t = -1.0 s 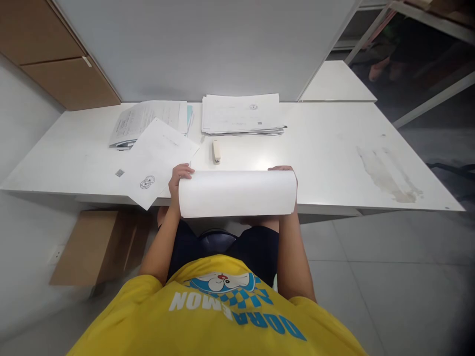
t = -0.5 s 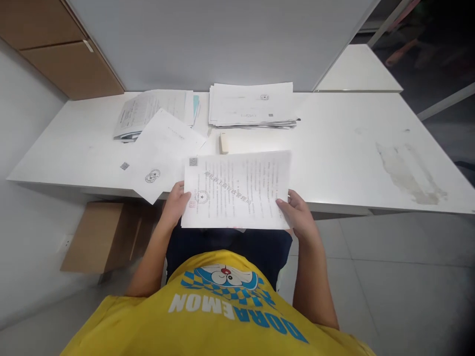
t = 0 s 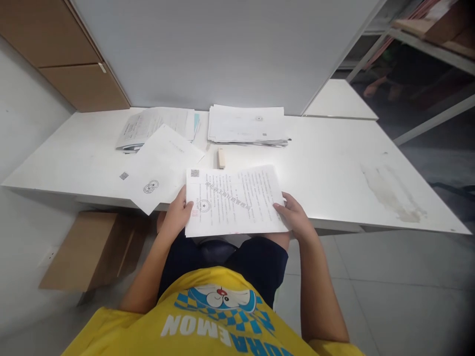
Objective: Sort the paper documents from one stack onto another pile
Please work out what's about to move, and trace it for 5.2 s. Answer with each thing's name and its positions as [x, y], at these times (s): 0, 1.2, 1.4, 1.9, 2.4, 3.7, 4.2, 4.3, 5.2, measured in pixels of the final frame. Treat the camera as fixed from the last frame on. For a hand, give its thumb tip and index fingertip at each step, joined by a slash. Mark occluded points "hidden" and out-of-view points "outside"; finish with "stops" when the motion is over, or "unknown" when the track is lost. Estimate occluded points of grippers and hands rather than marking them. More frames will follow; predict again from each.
printed document with diagonal watermark: [235, 201] [265, 195] [268, 194] [267, 192] hidden [249, 128] stops
mostly blank sheet with round seal and QR code: [158, 167] [158, 167] [158, 167] [158, 167] [158, 167] [158, 167] [150, 192] [145, 195] [136, 74]
right hand: [273, 201]/[272, 194] [303, 197]/[304, 186] [306, 198]/[308, 186] [305, 197]/[309, 182] unknown

